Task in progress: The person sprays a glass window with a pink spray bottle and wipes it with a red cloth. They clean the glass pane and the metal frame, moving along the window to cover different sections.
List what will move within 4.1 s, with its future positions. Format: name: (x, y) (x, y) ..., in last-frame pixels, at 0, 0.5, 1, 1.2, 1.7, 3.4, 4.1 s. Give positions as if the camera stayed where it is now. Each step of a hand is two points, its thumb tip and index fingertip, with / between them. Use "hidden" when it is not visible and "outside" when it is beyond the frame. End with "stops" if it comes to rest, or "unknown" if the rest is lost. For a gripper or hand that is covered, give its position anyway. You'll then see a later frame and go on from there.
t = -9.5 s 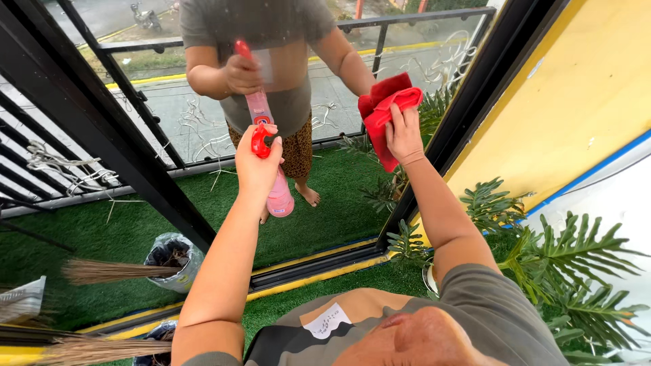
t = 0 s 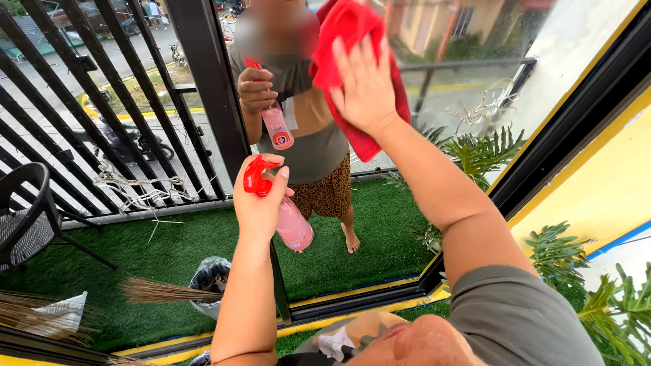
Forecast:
pink spray bottle with red trigger: (285, 211) (271, 212) (278, 224) (279, 231) (345, 226) (436, 210) (377, 246)
red cloth: (356, 71) (285, 89) (289, 142) (290, 161) (463, 25) (540, 67) (401, 132)
left hand: (285, 171)/(278, 163) (269, 172)/(262, 165) (277, 187)/(269, 179) (277, 191)/(269, 183) (343, 189)/(336, 181) (441, 180)/(434, 171) (369, 212)/(364, 206)
right hand: (350, 64)/(363, 28) (276, 104)/(274, 65) unknown

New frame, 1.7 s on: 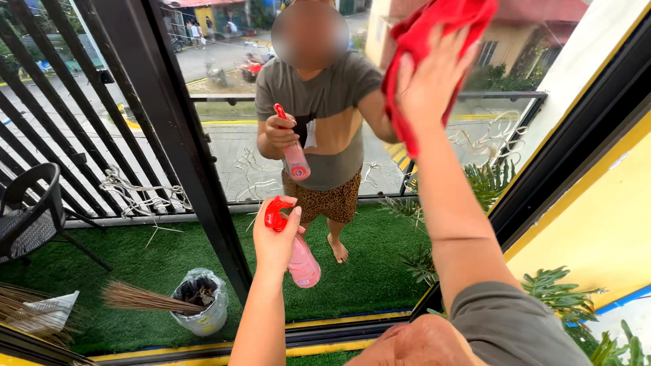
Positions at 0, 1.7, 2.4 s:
pink spray bottle with red trigger: (297, 251) (400, 243) (335, 276)
red cloth: (429, 59) (527, 105) (377, 160)
left hand: (299, 213)/(293, 204) (407, 212)/(401, 202) (332, 239)/(327, 233)
right hand: (392, 79)/(416, 49) (567, 82)/(590, 72) (370, 177)/(379, 155)

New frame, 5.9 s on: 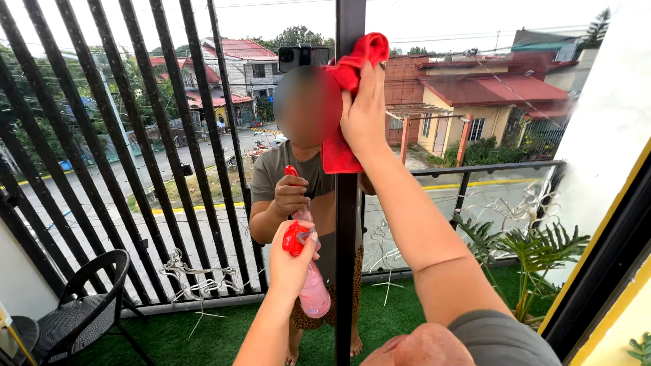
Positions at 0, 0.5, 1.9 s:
pink spray bottle with red trigger: (309, 278) (298, 282) (211, 304)
red cloth: (351, 100) (342, 70) hidden
left hand: (317, 232)/(312, 225) (301, 239)/(295, 232) (216, 261)/(209, 252)
right hand: (346, 79)/(360, 47) (340, 62)/(350, 28) unknown

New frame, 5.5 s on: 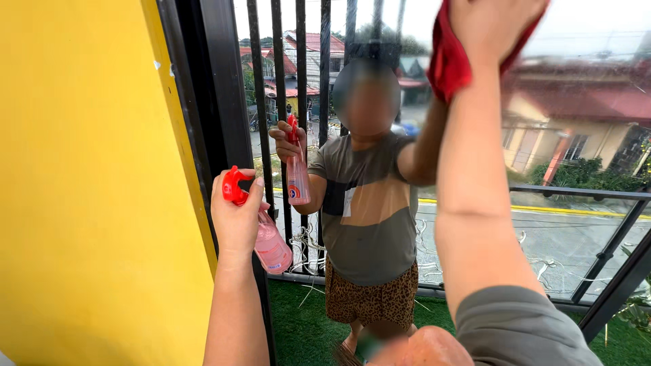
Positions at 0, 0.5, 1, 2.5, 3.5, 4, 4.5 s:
pink spray bottle with red trigger: (263, 231) (265, 234) (239, 269) (349, 347) (278, 299) (267, 313) (248, 341)
red cloth: hidden (284, 162) (244, 89) (526, 219) (343, 203) (270, 171) (305, 203)
left hand: (263, 180)/(255, 176) (259, 186)/(250, 183) (232, 213)/(223, 209) (371, 297)/(362, 293) (274, 247)/(265, 240) (261, 263)/(254, 259) (244, 291)/(235, 288)

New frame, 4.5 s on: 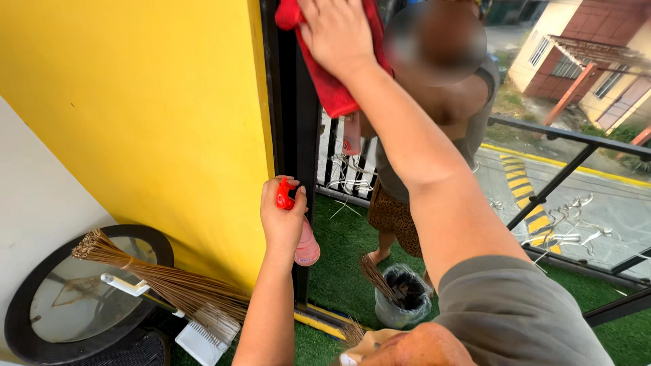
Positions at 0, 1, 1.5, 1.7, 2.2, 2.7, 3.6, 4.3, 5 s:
pink spray bottle with red trigger: (303, 234) (383, 226) (440, 232) (476, 242) (507, 277) (535, 285) (545, 299) (474, 273) (366, 227)
red cloth: (374, 115) (423, 186) (561, 124) (516, 102) outside (517, 181) outside (493, 180) (466, 172)
left hand: (303, 190)/(295, 186) (397, 182)/(390, 170) (462, 190)/(460, 178) (496, 203)/(495, 191) (523, 233)/(518, 221) (549, 238)/(542, 226) (562, 255)/(556, 242) (489, 227)/(484, 217) (379, 221)/(372, 217)

